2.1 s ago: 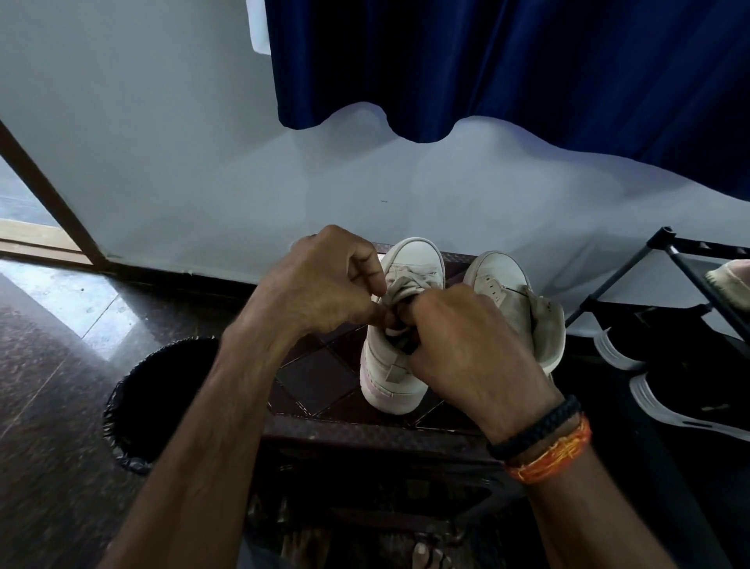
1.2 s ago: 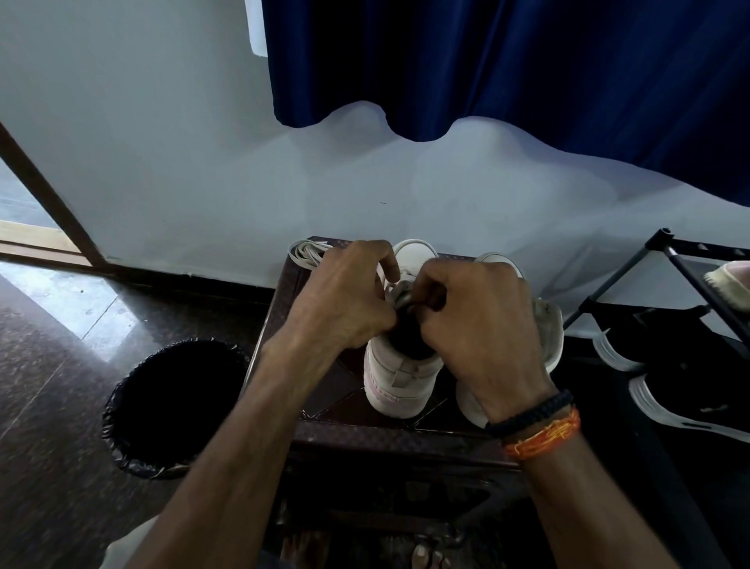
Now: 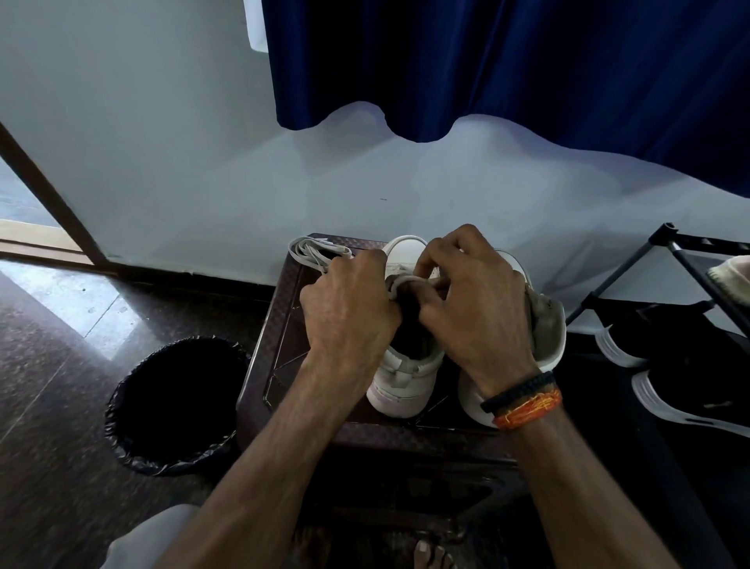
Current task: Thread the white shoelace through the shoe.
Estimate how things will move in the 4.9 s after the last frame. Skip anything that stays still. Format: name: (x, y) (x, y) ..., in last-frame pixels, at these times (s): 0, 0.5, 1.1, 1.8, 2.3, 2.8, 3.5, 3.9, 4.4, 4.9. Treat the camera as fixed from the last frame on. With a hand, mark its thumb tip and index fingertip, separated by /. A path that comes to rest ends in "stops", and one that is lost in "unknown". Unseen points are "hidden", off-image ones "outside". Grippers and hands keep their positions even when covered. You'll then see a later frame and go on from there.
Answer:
white laced sneaker: (405, 337) (407, 337) (406, 325) (405, 326) (406, 324) (410, 326) (410, 326) (411, 327) (388, 325) (354, 318)
white unlaced sneaker: (532, 333) (532, 333) (532, 333) (532, 333) (532, 333) (532, 333) (532, 333) (513, 345) (471, 343) (430, 337)
white shoelace: (316, 252) (316, 252) (316, 252) (331, 254) (315, 249) (396, 220) (456, 240) (469, 258) (451, 252) (421, 245)
left hand: (392, 283)/(380, 266) (389, 289)/(378, 275) (408, 315)/(375, 296) (347, 252)/(320, 240) (278, 258)/(289, 257) (371, 221)/(375, 195) (446, 237)/(457, 210) (439, 321)/(418, 257) (372, 303)/(399, 268) (338, 302)/(359, 254)
right hand: (413, 281)/(420, 274) (421, 288)/(427, 281) (415, 284)/(426, 270) (423, 269)/(417, 266) (421, 271)/(417, 274) (453, 236)/(453, 212) (477, 237)/(471, 224) (504, 261)/(497, 262) (474, 268)/(465, 275) (449, 250)/(441, 256)

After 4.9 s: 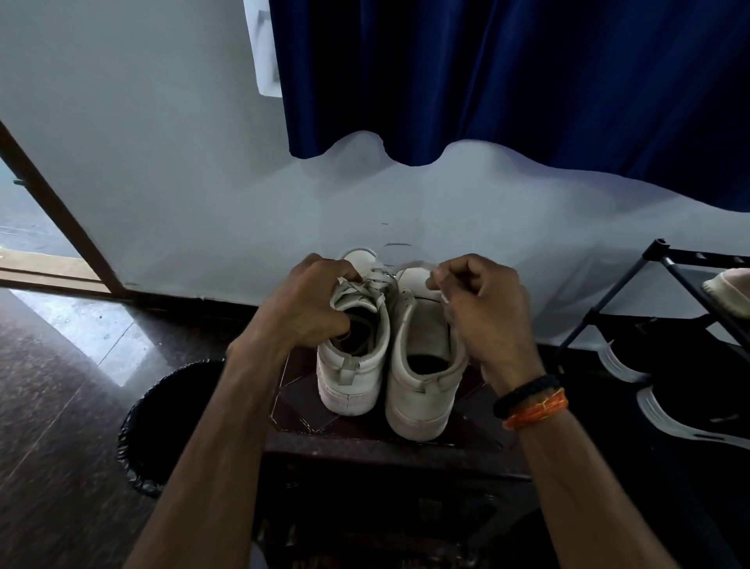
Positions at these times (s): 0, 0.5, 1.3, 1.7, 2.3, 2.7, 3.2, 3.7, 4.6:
white shoelace: (410, 267) (502, 235) (480, 249) (531, 227) (608, 200) (531, 350) (507, 337) (492, 333) (490, 350)
left hand: (339, 322)/(359, 277) (409, 287)/(404, 268) (462, 214)/(451, 245) (551, 162)/(567, 173) (547, 151)/(552, 165) (437, 282)/(440, 281) (473, 275)/(481, 269) (464, 280)/(469, 278) (426, 296)/(433, 294)
right hand: (441, 271)/(434, 277) (632, 191)/(618, 194) (552, 240)/(542, 243) (545, 237)/(531, 240) (674, 187)/(653, 201) (498, 322)/(493, 328) (482, 267)/(476, 265) (476, 266)/(471, 261) (469, 299)/(454, 293)

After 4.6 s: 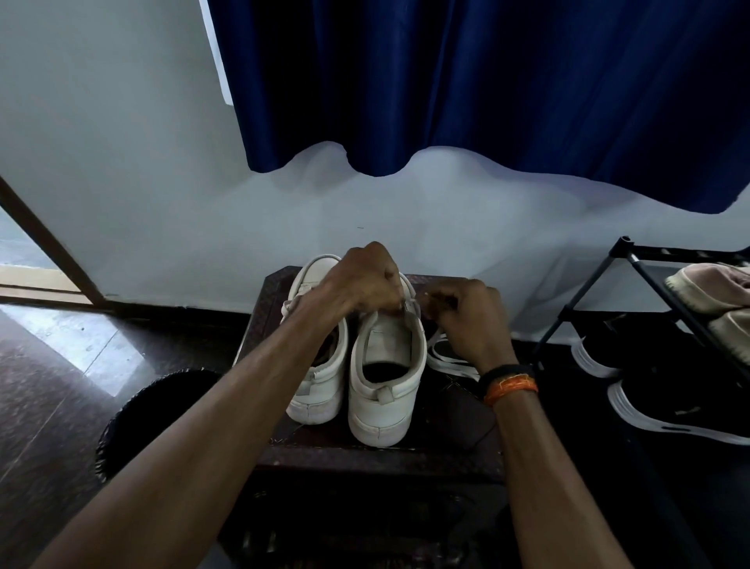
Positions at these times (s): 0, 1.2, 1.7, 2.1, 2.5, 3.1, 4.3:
white shoelace: (446, 355) (441, 358) (444, 356) (443, 359) (438, 362) (435, 357) (488, 358)
left hand: (389, 302)/(396, 300) (391, 303)/(391, 300) (396, 300)/(393, 299) (383, 296)/(375, 285) (371, 269)/(366, 270) (380, 310)/(362, 295) (353, 297)/(356, 296)
right hand: (431, 305)/(417, 299) (421, 298)/(409, 299) (421, 305)/(407, 295) (408, 299)/(401, 291) (392, 276)/(392, 264) (391, 290)/(380, 286) (374, 293)/(370, 293)

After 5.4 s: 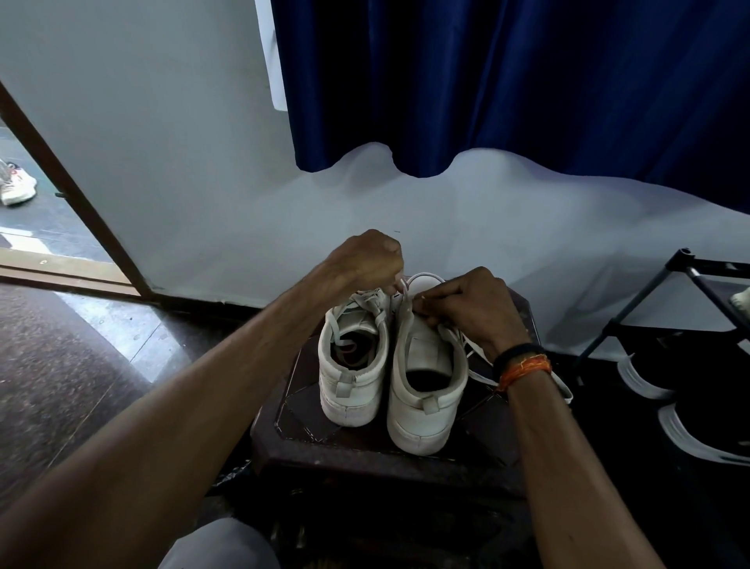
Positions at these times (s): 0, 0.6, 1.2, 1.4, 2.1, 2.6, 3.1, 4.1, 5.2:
white shoelace: (478, 361) (405, 292) (475, 369) (476, 368) (482, 369) (380, 202) (472, 324) (464, 317) (480, 321)
left hand: (387, 272)/(399, 282) (379, 247)/(396, 243) (388, 298)/(398, 303) (396, 276)/(392, 282) (398, 300)/(401, 299) (361, 182)/(351, 197) (397, 153)/(396, 185) (393, 194)/(426, 202) (454, 225)/(471, 197)
right hand: (417, 302)/(417, 300) (409, 305)/(410, 302) (419, 313)/(412, 303) (420, 315)/(413, 306) (424, 318)/(417, 302) (426, 321)/(418, 307) (459, 266)/(452, 266) (432, 248)/(431, 247) (487, 221)/(460, 214)

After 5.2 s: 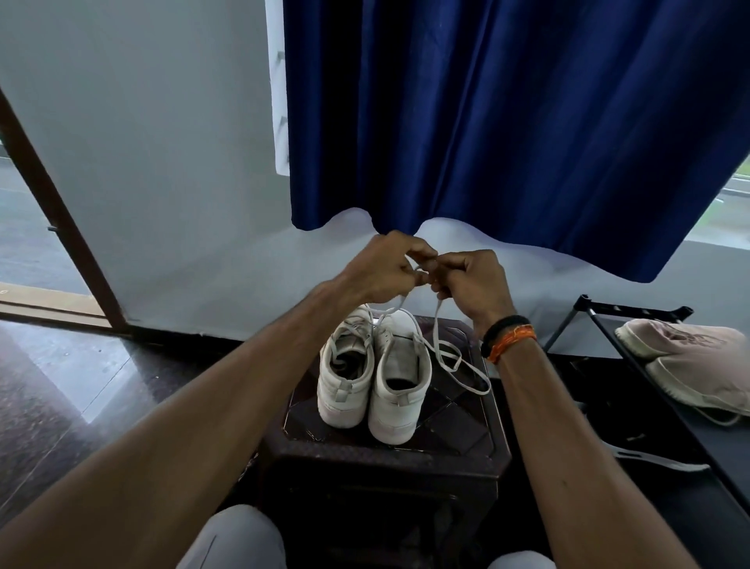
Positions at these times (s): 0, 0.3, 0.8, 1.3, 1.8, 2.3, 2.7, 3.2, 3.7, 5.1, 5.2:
white shoelace: (441, 343) (440, 339) (447, 317) (438, 257) (446, 166) (446, 199) (482, 307) (448, 360) (438, 351) (441, 366) (441, 367)
left hand: (423, 276)/(434, 258) (427, 258)/(433, 251) (431, 186)/(436, 194) (445, 92)/(458, 104) outside (478, 41)/(478, 50) (402, 262)/(405, 265) (394, 335)/(400, 314) (395, 234)/(402, 234) (328, 252)/(334, 250) (344, 253)/(343, 257)
right hand: (445, 275)/(426, 269) (442, 260)/(426, 259) (449, 192)/(447, 187) (462, 83)/(463, 87) outside (507, 18)/(505, 31) (613, 184)/(604, 169) (495, 257)/(483, 255) (440, 317)/(434, 318) (416, 317)/(416, 323) (415, 322)/(412, 328)

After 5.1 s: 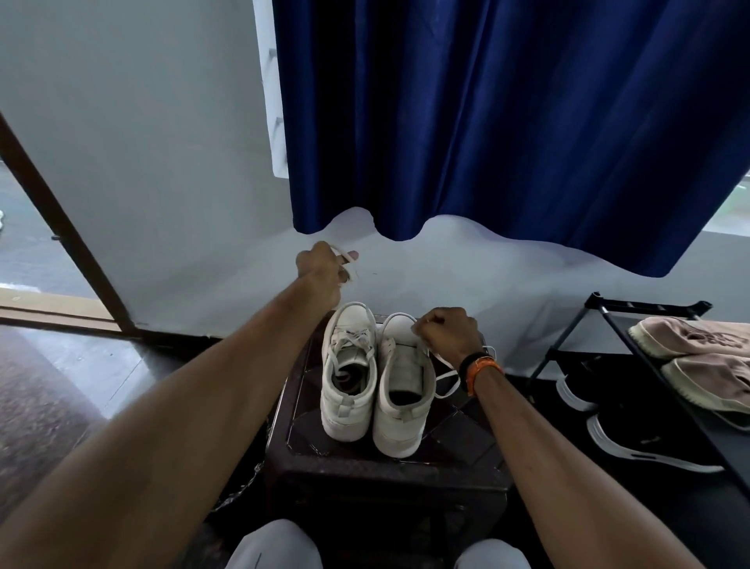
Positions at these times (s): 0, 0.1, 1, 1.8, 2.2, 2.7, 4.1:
white shoelace: (445, 375) (446, 376) (443, 377) (417, 324) (419, 321) (400, 322) (461, 190)
left hand: (327, 260)/(333, 257) (344, 261)/(343, 265) (365, 292)/(354, 292) (390, 221)/(402, 209) (393, 267)/(399, 230) (407, 254)/(411, 256) outside
right hand: (420, 326)/(419, 331) (418, 330)/(416, 337) (396, 346)/(407, 343) (411, 257)/(405, 266) (433, 238)/(421, 243) (409, 262)/(394, 276) outside

